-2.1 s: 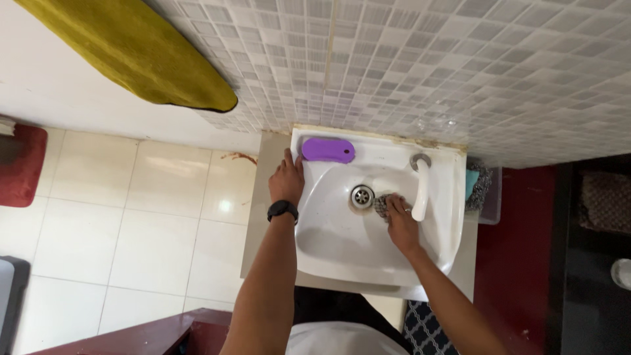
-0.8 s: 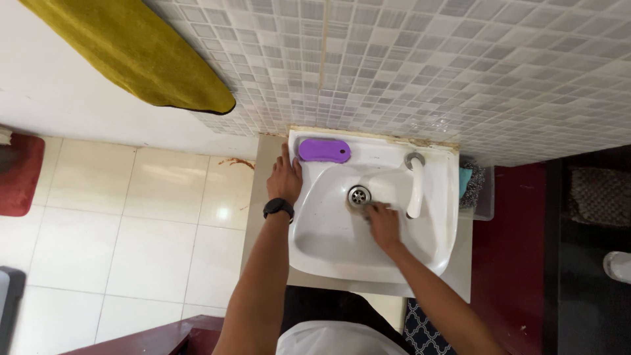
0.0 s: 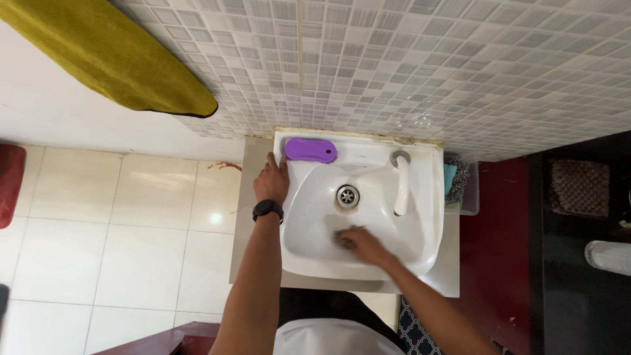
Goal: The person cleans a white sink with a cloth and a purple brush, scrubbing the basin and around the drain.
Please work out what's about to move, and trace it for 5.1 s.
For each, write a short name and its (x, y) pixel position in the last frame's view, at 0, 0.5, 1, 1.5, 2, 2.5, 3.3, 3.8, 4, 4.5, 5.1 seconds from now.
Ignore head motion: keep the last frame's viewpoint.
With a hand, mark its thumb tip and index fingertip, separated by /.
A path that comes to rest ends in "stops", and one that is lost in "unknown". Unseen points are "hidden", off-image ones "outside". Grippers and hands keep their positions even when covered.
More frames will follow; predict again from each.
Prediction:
grey-brown cleaning cloth: (343, 239) (324, 210) (393, 239) (303, 233) (389, 238) (316, 236) (316, 232) (344, 200) (309, 225) (359, 190) (360, 222)
right hand: (345, 246)/(338, 240) (322, 220)/(321, 206) (404, 244)/(393, 240) (301, 245)/(300, 236) (385, 247)/(381, 242) (323, 247)/(317, 244) (325, 246)/(314, 240) (336, 210)/(336, 190) (312, 234)/(306, 224) (355, 198)/(360, 183) (362, 229)/(355, 223)

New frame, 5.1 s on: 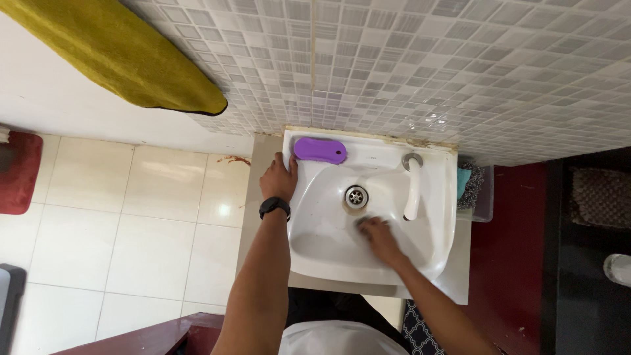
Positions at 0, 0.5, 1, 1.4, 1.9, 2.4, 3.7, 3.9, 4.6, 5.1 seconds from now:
grey-brown cleaning cloth: (366, 226) (330, 186) (331, 183) (385, 184) (365, 178) (394, 175) (380, 181) (385, 173) (390, 177) (312, 203)
right hand: (367, 233)/(361, 226) (322, 188)/(332, 177) (327, 185)/(327, 182) (390, 185)/(399, 191) (363, 179)/(374, 176) (398, 173)/(403, 170) (380, 180)/(388, 175) (387, 173)/(394, 169) (390, 177)/(409, 176) (315, 208)/(315, 196)

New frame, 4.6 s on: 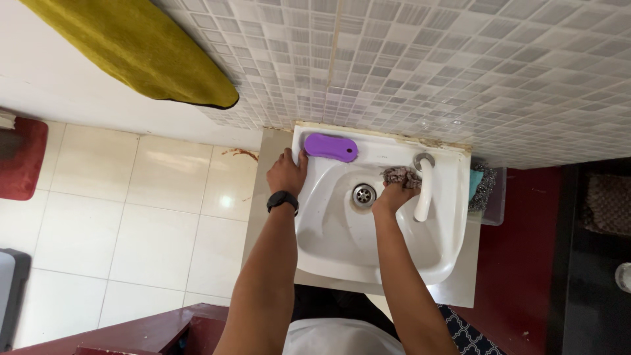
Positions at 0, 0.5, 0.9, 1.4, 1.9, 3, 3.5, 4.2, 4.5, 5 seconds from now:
grey-brown cleaning cloth: (400, 177) (320, 201) (393, 214) (324, 202) (368, 188) (379, 205) (321, 222) (372, 190) (372, 207) (330, 218)
right hand: (400, 176)/(420, 176) (322, 206)/(323, 193) (390, 220)/(387, 212) (325, 201)/(328, 193) (372, 197)/(365, 186) (385, 217)/(382, 205) (317, 234)/(318, 219) (373, 205)/(374, 183) (377, 221)/(376, 200) (326, 240)/(327, 219)

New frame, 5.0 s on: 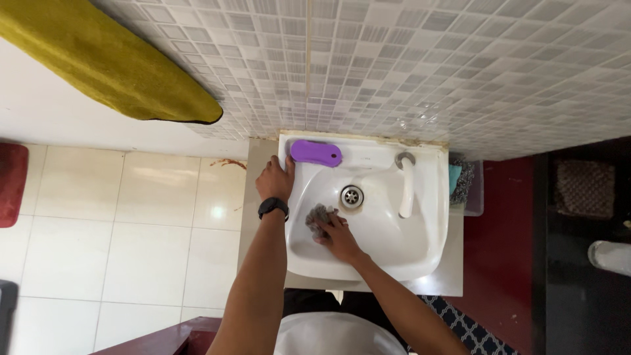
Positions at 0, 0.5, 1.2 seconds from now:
grey-brown cleaning cloth: (320, 220) (364, 193) (344, 195)
right hand: (318, 241)/(318, 221) (360, 206)/(363, 195) (350, 207)/(345, 191)

